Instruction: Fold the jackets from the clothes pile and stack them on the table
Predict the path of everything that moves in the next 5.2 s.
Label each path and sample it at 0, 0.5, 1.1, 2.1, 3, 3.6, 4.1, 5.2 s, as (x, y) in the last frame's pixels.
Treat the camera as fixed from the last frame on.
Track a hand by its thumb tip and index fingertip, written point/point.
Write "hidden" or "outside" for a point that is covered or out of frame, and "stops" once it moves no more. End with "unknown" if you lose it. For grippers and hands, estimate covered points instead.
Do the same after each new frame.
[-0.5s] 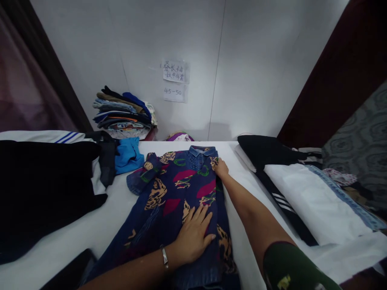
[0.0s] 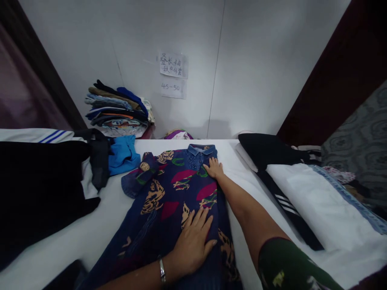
blue patterned denim jacket: (180, 211) (180, 213) (176, 217) (178, 220) (176, 237) (175, 239) (177, 239) (198, 234)
left hand: (215, 242)/(214, 217) (216, 242)/(215, 216) (215, 261)/(218, 230) (126, 173)/(124, 174) (170, 216)/(184, 192) (179, 252)/(195, 227) (135, 226)/(134, 208) (211, 224)/(205, 225)
right hand: (204, 163)/(210, 158) (196, 175)/(202, 167) (199, 205)/(203, 190) unknown

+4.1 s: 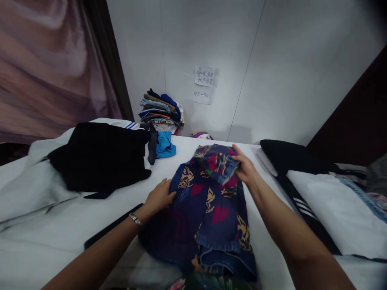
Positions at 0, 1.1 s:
blue patterned denim jacket: (204, 205) (219, 208)
left hand: (174, 191)/(173, 181) (230, 204)/(224, 205)
right hand: (231, 159)/(231, 145) (262, 127)/(261, 120)

